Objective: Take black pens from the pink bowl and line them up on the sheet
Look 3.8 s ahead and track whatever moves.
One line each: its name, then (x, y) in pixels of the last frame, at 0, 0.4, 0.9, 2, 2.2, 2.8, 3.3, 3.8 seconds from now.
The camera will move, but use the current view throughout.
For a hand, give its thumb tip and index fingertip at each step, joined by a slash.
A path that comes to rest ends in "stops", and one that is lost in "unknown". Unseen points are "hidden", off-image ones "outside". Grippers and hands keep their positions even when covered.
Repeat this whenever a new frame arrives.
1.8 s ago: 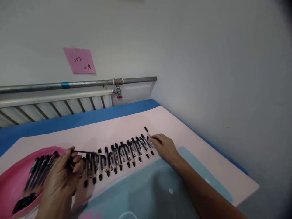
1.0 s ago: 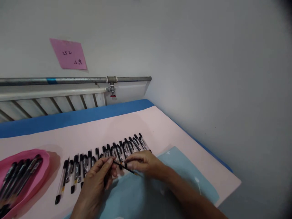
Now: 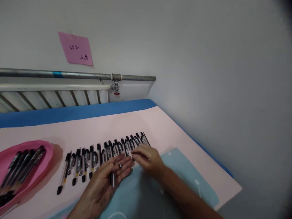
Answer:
black and clear pen cap: (113, 179) (115, 183) (111, 178) (148, 137) stops
small silver pen tip: (120, 165) (137, 153) (151, 142) hidden hidden hidden hidden hidden
black pen with clear barrel: hidden hidden hidden hidden hidden (10, 169) (2, 164) (113, 155)
black and clear pen cap: hidden hidden hidden hidden hidden hidden (10, 152) (108, 138)
left hand: (120, 166)/(123, 154) (122, 171)/(124, 155) (118, 166)/(120, 153) (111, 152)/(116, 148) (92, 146)/(95, 143) (14, 171)/(15, 169) (12, 161)/(16, 163) (109, 151)/(111, 149)
right hand: (136, 153)/(132, 152) (128, 162)/(125, 161) (152, 141)/(149, 142) (149, 136)/(148, 137) (150, 135)/(147, 137) unknown

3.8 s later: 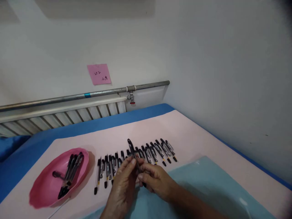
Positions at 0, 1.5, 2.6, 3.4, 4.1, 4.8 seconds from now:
black pen with clear barrel: (137, 162) (138, 174) (143, 169) (173, 145) (174, 148) (174, 148)
thin black ink refill: hidden hidden (121, 158) (126, 163) (149, 166) (176, 147)
black and clear pen cap: (131, 146) (119, 172) (105, 171) (110, 170) (134, 185) (139, 188)
left hand: (133, 158)/(134, 156) (123, 154)/(125, 152) (111, 154)/(109, 151) (113, 155)/(112, 155) (141, 166)/(139, 161) (146, 174)/(146, 163)
right hand: (138, 177)/(139, 180) (142, 176)/(139, 178) (144, 172)/(145, 174) (176, 146)/(174, 147) (165, 160)/(160, 159) (164, 162)/(159, 160)

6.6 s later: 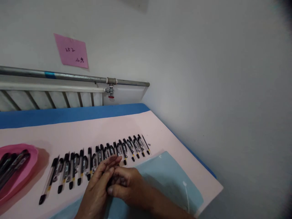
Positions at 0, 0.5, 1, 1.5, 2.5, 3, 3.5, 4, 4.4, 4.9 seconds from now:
black and clear pen cap: (110, 184) (151, 137) (146, 141) stops
black pen with clear barrel: hidden hidden hidden hidden outside (62, 153) (98, 175) (99, 176) (100, 177) (101, 178)
black and clear pen cap: hidden hidden hidden hidden hidden (61, 136) (89, 160) (91, 159) (71, 167) hidden
left hand: (115, 165)/(115, 156) (97, 153)/(101, 150) (92, 153)/(96, 151) (76, 150)/(81, 147) outside (59, 150)/(56, 145) (89, 150)/(91, 147) (86, 149)/(90, 149) (74, 149)/(70, 158) (90, 153)/(95, 152)
right hand: (110, 192)/(109, 189) (152, 137)/(150, 137) (148, 139)/(147, 142) (148, 139)/(145, 141) (147, 140)/(146, 139) (129, 148)/(127, 148) (99, 179)/(100, 184) (100, 179)/(99, 189) (101, 178)/(97, 186) (102, 179)/(95, 190)

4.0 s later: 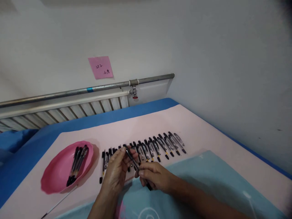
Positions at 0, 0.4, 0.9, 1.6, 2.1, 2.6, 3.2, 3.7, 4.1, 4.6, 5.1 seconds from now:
black pen with clear barrel: (139, 170) (139, 171) (141, 172) (141, 168) (140, 167) (141, 163) (141, 165) (142, 162) (142, 162) (181, 133) (180, 139)
thin black ink refill: hidden hidden hidden hidden hidden hidden hidden (124, 153) (123, 153) (121, 153) (148, 163)
black and clear pen cap: (129, 155) (117, 160) hidden hidden hidden (122, 163) (122, 162) (112, 161) (114, 157) (107, 161) (128, 165)
left hand: (124, 146)/(127, 146) (116, 146)/(114, 153) (128, 149)/(132, 148) (128, 149)/(131, 148) (127, 148)/(129, 147) (126, 148)/(126, 147) (126, 148)/(127, 146) (115, 146)/(114, 146) (127, 149)/(127, 150) (112, 149)/(111, 149) (132, 153)/(130, 153)
right hand: (140, 173)/(140, 181) (140, 172)/(138, 178) (142, 173)/(137, 181) (141, 175)/(143, 176) (142, 168)/(140, 168) (143, 166)/(144, 167) (143, 166)/(142, 168) (145, 167)/(147, 166) (146, 167)/(146, 167) (184, 135)/(182, 137) (179, 138)/(175, 139)

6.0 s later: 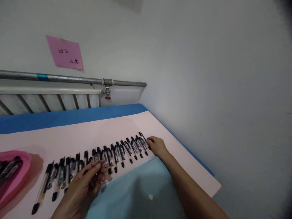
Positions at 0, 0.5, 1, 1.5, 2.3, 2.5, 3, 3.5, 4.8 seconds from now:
black and clear pen cap: (93, 182) (104, 189) (101, 190) (101, 187) (148, 132) (147, 137) stops
left hand: (101, 166)/(102, 162) (109, 170)/(112, 162) (108, 167)/(114, 165) (107, 167)/(112, 166) (97, 159)/(102, 155) (92, 158)/(98, 155) (66, 153)/(75, 150) unknown
right hand: (149, 139)/(146, 140) (108, 183)/(106, 182) (148, 139)/(146, 139) (152, 140)/(150, 141) (147, 135)/(148, 134) (149, 137)/(150, 138) (149, 137)/(148, 140) (151, 136)/(150, 135) (99, 174)/(99, 179)

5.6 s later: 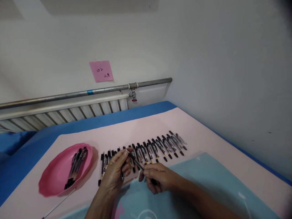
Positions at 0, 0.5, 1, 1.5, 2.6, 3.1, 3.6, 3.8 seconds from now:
black pen with clear barrel: (142, 168) (143, 170) (142, 165) (143, 167) (146, 168) (183, 139) stops
black and clear pen cap: (122, 175) (122, 174) (123, 173) (123, 174) (124, 171) (107, 164) (114, 167) (117, 166)
thin black ink refill: hidden hidden hidden hidden hidden (121, 153) (130, 158) (133, 160)
left hand: (128, 151)/(132, 150) (127, 151)/(129, 149) (127, 151)/(129, 149) (128, 150)/(130, 148) (132, 155)/(131, 152) (109, 151)/(110, 150) (118, 154)/(117, 151) (122, 155)/(122, 152)
right hand: (144, 171)/(142, 182) (144, 172)/(144, 172) (146, 167)/(144, 167) (145, 168)/(145, 170) (147, 170)/(145, 172) (186, 140)/(182, 140) (187, 138)/(185, 140) (189, 136)/(185, 138)

